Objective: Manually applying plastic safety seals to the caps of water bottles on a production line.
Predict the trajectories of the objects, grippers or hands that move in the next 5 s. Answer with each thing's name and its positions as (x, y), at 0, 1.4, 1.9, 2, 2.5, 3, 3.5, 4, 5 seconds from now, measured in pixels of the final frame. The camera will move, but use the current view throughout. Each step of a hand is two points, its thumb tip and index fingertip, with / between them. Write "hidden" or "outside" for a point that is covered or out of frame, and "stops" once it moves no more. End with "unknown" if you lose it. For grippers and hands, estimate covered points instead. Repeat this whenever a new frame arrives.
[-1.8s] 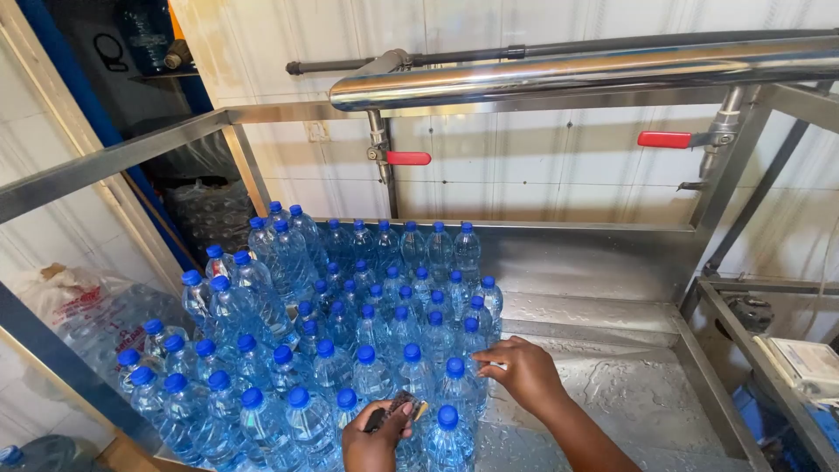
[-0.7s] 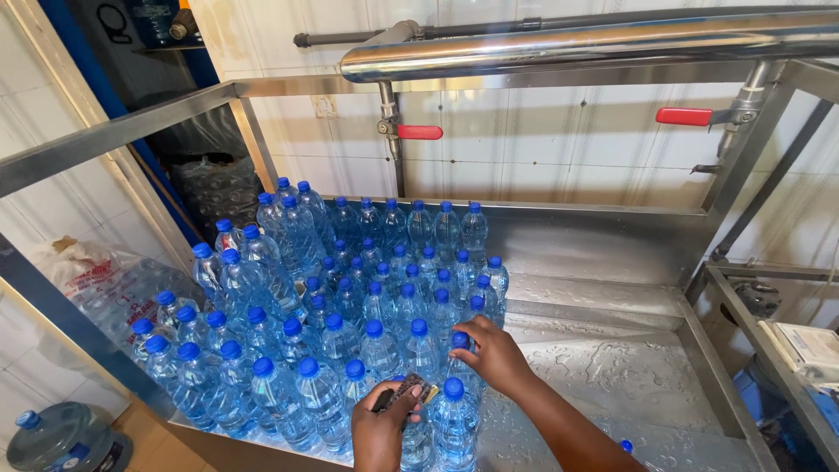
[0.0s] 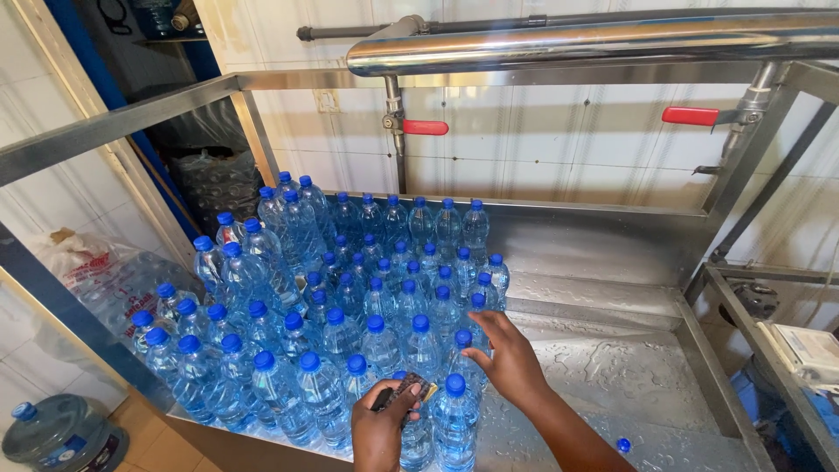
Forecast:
bundle of plastic cap seals: (405, 392) (411, 394) (394, 392) (394, 393) (394, 398) (391, 398) (364, 408) (357, 411) (351, 409)
left hand: (415, 383)/(415, 388) (422, 387)/(419, 395) (407, 386)/(407, 393) (405, 384)/(407, 392) (407, 388)/(408, 394) (400, 390)/(403, 398) (373, 394)/(376, 400) (366, 396)/(367, 402) (361, 396)/(362, 407)
right hand: (464, 353)/(469, 313) (475, 378)/(462, 370) (452, 385)/(434, 366) (455, 403)/(439, 395) (433, 389)/(421, 356) (415, 374)/(412, 376) (417, 366)/(408, 361) (398, 367)/(401, 365) (408, 364)/(388, 360)

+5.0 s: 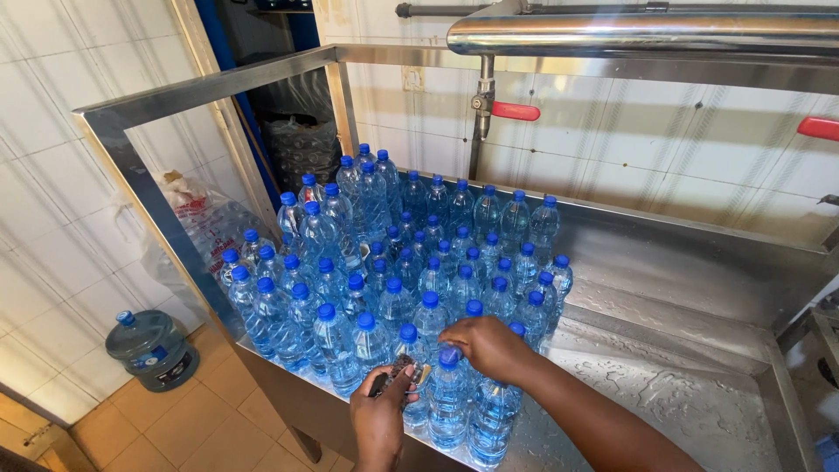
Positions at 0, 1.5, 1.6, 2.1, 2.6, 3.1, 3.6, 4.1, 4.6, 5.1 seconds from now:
bundle of plastic cap seals: (397, 375) (420, 371) (423, 371) (430, 370) (414, 372) (391, 374) (372, 373) (398, 331) (392, 321) (365, 313)
clear plastic cap seal: hidden (446, 364) (449, 359) (460, 349) (473, 307) (472, 309) (478, 310) hidden hidden hidden
clear plastic cap seal: hidden hidden hidden hidden hidden hidden hidden (416, 325) (403, 328) (437, 299)
left hand: (408, 365)/(407, 375) (434, 368)/(429, 373) (435, 369)/(432, 371) (440, 364)/(443, 369) (421, 362)/(420, 369) (400, 363)/(399, 368) (381, 363)/(380, 372) (414, 332)/(415, 333) (409, 324)/(409, 326) (377, 309)/(374, 314)
right hand: (456, 346)/(437, 338) (443, 351)/(441, 355) (449, 345)/(445, 352) (474, 341)/(454, 338) (470, 306)/(469, 303) (470, 319)/(462, 315) (485, 331)/(468, 294) (416, 318)/(413, 322) (400, 327)/(399, 330) (440, 302)/(444, 294)

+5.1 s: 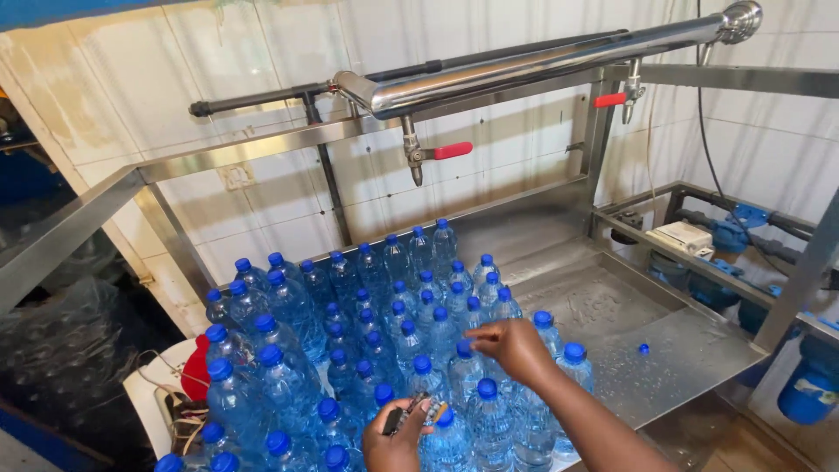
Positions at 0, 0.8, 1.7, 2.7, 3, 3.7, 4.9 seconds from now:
bundle of plastic cap seals: (414, 413) (405, 410) (406, 412) (422, 414) (419, 413) (424, 418) (401, 438)
clear plastic cap seal: hidden hidden hidden (444, 410) (502, 384) (486, 386) hidden
left hand: (426, 397)/(421, 406) (415, 397)/(413, 400) (419, 398)/(415, 403) (440, 411)/(438, 413) (432, 404)/(430, 406) (436, 406)/(433, 412) (416, 424)/(418, 435)
right hand: (473, 342)/(466, 335) (481, 347)/(477, 340) (473, 366)/(457, 353) (460, 404)/(437, 403) (507, 394)/(504, 382) (499, 399)/(480, 396) (431, 434)/(428, 440)

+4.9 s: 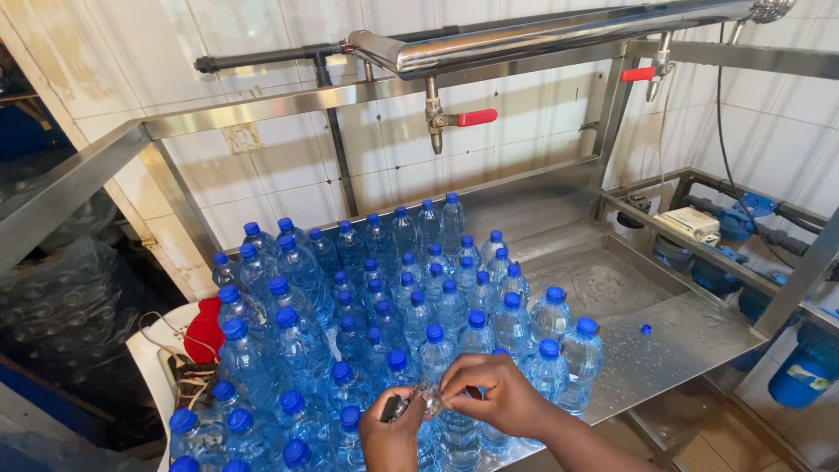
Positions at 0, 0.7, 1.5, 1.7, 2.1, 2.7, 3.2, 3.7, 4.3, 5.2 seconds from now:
bundle of plastic cap seals: (409, 403) (395, 403) (384, 403) (381, 406) (386, 406) (384, 410) (363, 417) (356, 419) (363, 416) (396, 417)
clear plastic cap seal: (434, 399) (432, 327) (427, 339) hidden hidden hidden hidden hidden hidden hidden
clear plastic cap seal: hidden hidden hidden (404, 382) (401, 386) (399, 394) (395, 355) (397, 361) (397, 359) hidden
left hand: (424, 390)/(425, 401) (406, 389)/(403, 400) (390, 386)/(393, 395) (396, 386)/(396, 387) (402, 392)/(399, 393) (394, 397)/(395, 399) (369, 396)/(371, 403) (363, 399)/(365, 406) (370, 397)/(372, 401) (410, 402)/(415, 405)
right hand: (442, 399)/(439, 404) (427, 326)/(425, 325) (410, 347)/(398, 324) (402, 387)/(402, 382) (405, 379)/(405, 384) (413, 382)/(394, 391) (388, 354)/(392, 353) (390, 365)/(371, 339) (415, 376)/(419, 365) (409, 359)/(398, 365)

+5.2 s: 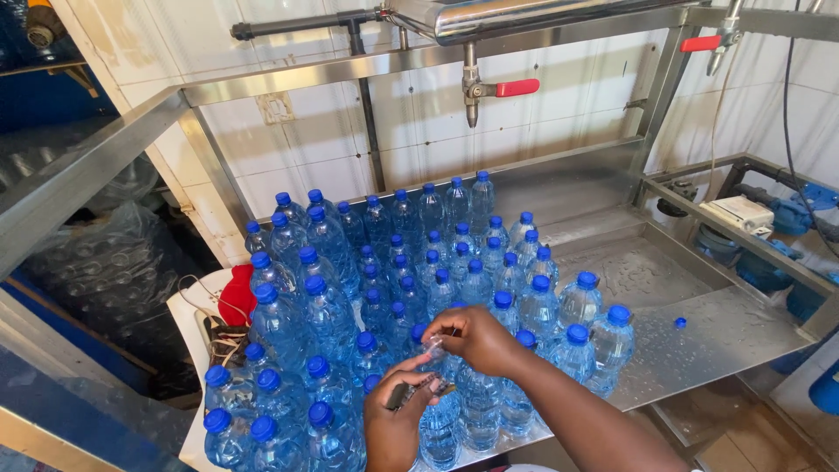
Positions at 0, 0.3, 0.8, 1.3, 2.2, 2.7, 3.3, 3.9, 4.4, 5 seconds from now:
bundle of plastic cap seals: (417, 391) (414, 384) (412, 396) (424, 423) (403, 395) (422, 380) (425, 381) (421, 383) (382, 378) (361, 382)
clear plastic cap seal: (434, 347) (428, 348) (440, 369) (462, 419) (478, 353) (475, 352) (465, 360) hidden hidden hidden
clear plastic cap seal: hidden hidden hidden hidden hidden hidden hidden (448, 372) (409, 374) (435, 326)
left hand: (431, 378)/(437, 381) (427, 373)/(426, 376) (428, 386)/(430, 389) (450, 432)/(443, 425) (415, 383)/(409, 391) (433, 365)/(428, 377) (437, 367)/(435, 375) (445, 373)/(440, 380) (402, 369)/(398, 379) (375, 373)/(372, 380)
right hand: (433, 336)/(421, 341) (423, 346)/(429, 342) (450, 368)/(439, 363) (466, 401)/(457, 419) (471, 352)/(471, 343) (481, 374)/(463, 350) (476, 376)/(460, 374) (441, 380)/(447, 376) (416, 372)/(419, 369) (440, 331)/(436, 321)

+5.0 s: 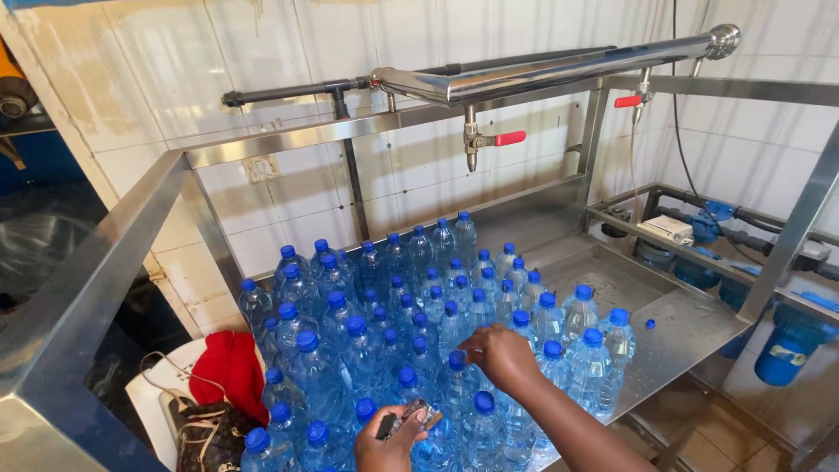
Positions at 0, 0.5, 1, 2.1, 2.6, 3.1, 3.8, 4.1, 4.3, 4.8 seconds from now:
bundle of plastic cap seals: (409, 418) (405, 421) (399, 411) (359, 423) (361, 428) (368, 425) (405, 422) (421, 418) (426, 420) (435, 421)
clear plastic cap seal: hidden hidden hidden hidden hidden hidden (427, 405) (440, 404) (444, 405) (460, 420)
left hand: (423, 406)/(418, 415) (418, 408)/(415, 418) (408, 399)/(407, 408) (367, 405)/(366, 413) (371, 408)/(369, 420) (376, 408)/(373, 415) (421, 407)/(417, 413) (438, 405)/(431, 412) (442, 406)/(437, 411) (451, 411)/(450, 415)
right hand: (466, 358)/(460, 349) (459, 375)/(447, 363) (432, 376)/(423, 360) (412, 374)/(405, 363) (397, 382)/(381, 367) (410, 399)/(388, 373) (428, 396)/(434, 398) (442, 412)/(447, 406) (446, 404)/(454, 407) (476, 411)/(468, 424)

